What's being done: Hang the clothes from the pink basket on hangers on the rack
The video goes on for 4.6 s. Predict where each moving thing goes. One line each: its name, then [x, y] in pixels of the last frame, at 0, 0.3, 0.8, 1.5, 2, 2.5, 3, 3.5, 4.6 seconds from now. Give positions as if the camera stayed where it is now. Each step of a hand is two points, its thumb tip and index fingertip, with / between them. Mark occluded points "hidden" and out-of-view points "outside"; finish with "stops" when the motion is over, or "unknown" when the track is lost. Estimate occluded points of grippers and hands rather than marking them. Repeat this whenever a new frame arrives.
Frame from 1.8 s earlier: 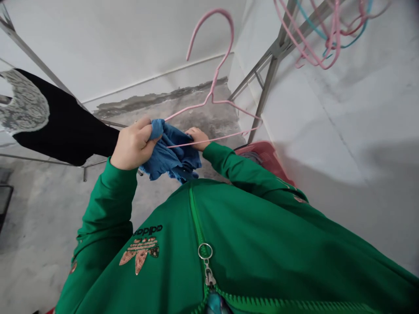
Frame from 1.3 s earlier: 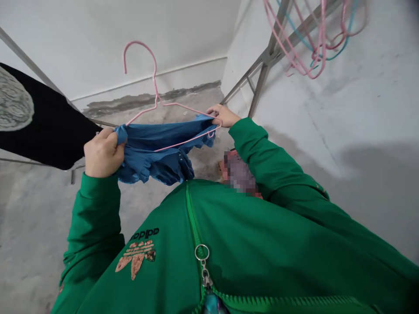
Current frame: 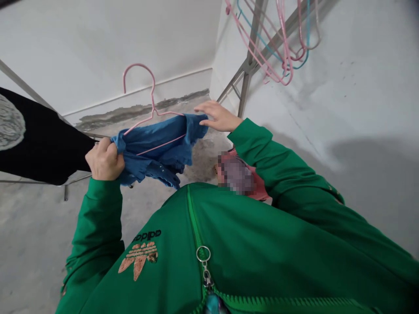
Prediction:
blue ruffled dress: [156, 150] [166, 156] [166, 152] [173, 133] [158, 135] [156, 136] [155, 135] [151, 137] [155, 132]
pink wire hanger: [155, 118] [151, 121] [156, 111] [159, 77] [137, 80] [128, 81] [126, 84] [130, 82] [108, 79]
left hand: [122, 150]/[112, 157] [113, 147]/[110, 154] [118, 156]/[115, 149] [108, 115]/[112, 114] [96, 119]/[94, 115] [91, 123]/[90, 121] [91, 124]/[91, 125] [92, 121]/[92, 119] [168, 148]/[168, 145]
right hand: [197, 125]/[193, 118] [191, 127]/[189, 128] [195, 116]/[195, 115] [216, 82]/[213, 87] [212, 98]/[212, 94] unknown

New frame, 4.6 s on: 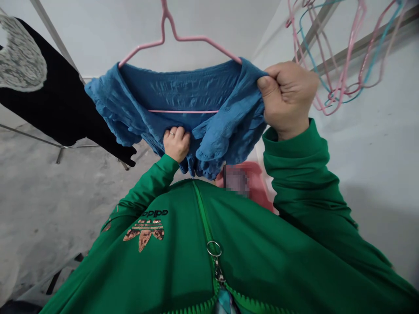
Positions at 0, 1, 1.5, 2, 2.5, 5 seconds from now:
blue ruffled dress: [187, 118] [193, 131] [193, 135] [194, 144] [164, 135] [109, 123]
pink wire hanger: [170, 44] [169, 64] [173, 78] [160, 79] [58, 13] hidden
left hand: [189, 138]/[188, 136] [141, 94]/[128, 79] [138, 89]/[143, 95] [124, 78]/[129, 79] [107, 146]/[111, 141] [203, 184]/[202, 186]
right hand: [264, 77]/[254, 92] [256, 81]/[248, 94] [252, 85]/[245, 92] [223, 114]/[215, 122] [133, 78]/[135, 90] unknown

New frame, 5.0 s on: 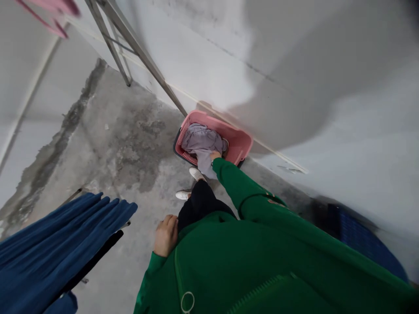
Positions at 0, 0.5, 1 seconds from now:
light gray jacket: hidden [187, 220] [79, 310]

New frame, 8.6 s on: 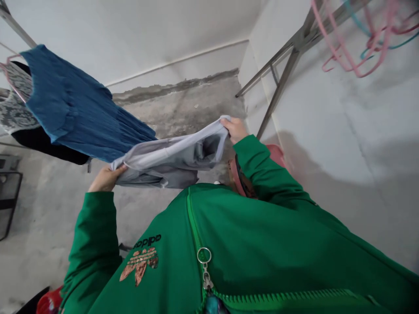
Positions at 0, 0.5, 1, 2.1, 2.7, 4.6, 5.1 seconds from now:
light gray jacket: [174, 160] [194, 170] [196, 170] [171, 141] [184, 144] [177, 151] [178, 144]
pink wire hanger: hidden hidden outside [253, 126] [210, 142] [145, 105] [155, 109]
right hand: [218, 119]/[219, 124] [240, 125]/[247, 133] [262, 91]/[266, 83] [262, 123]/[257, 117] [215, 138]/[210, 142] [233, 97]/[238, 108] [243, 85]/[250, 96]

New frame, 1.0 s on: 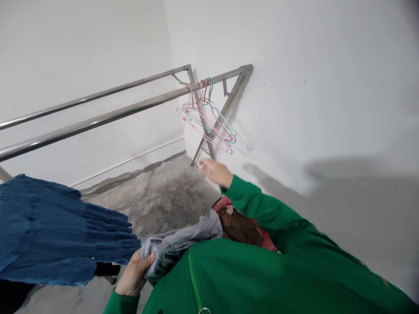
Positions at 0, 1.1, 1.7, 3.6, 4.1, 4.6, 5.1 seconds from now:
light gray jacket: [180, 242] [151, 221] [163, 220] [158, 229] [157, 222] [163, 216] [155, 222]
pink wire hanger: [195, 109] [205, 191] [182, 211] [127, 198] [135, 199] [135, 193] [138, 200]
left hand: [160, 256]/[158, 251] [132, 196]/[129, 200] [156, 199]/[155, 204] [87, 243]/[84, 243] [98, 239]/[98, 236] [103, 237]/[99, 243] [100, 244]/[98, 246]
right hand: [201, 170]/[201, 165] [210, 187]/[207, 184] [185, 206]/[183, 210] [188, 174]/[195, 180] [191, 167]/[198, 171] [202, 173]/[204, 177] [203, 195]/[201, 196]

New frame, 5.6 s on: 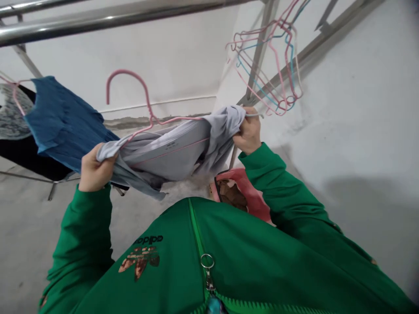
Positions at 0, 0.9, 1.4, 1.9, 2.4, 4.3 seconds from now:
light gray jacket: [177, 153] [181, 146] [196, 143] [202, 146] [198, 154] [186, 149]
pink wire hanger: [155, 126] [165, 110] [196, 105] [209, 111] [200, 122] [181, 119]
left hand: [116, 153]/[115, 155] [104, 132]/[103, 137] [139, 164]/[144, 159] [120, 156]/[123, 154] [123, 145]/[120, 138] [137, 141]/[139, 128]
right hand: [228, 129]/[224, 118] [239, 110]/[242, 111] [252, 120]/[257, 121] [252, 128]/[264, 126] [245, 135]/[254, 133] [236, 128]/[241, 127]

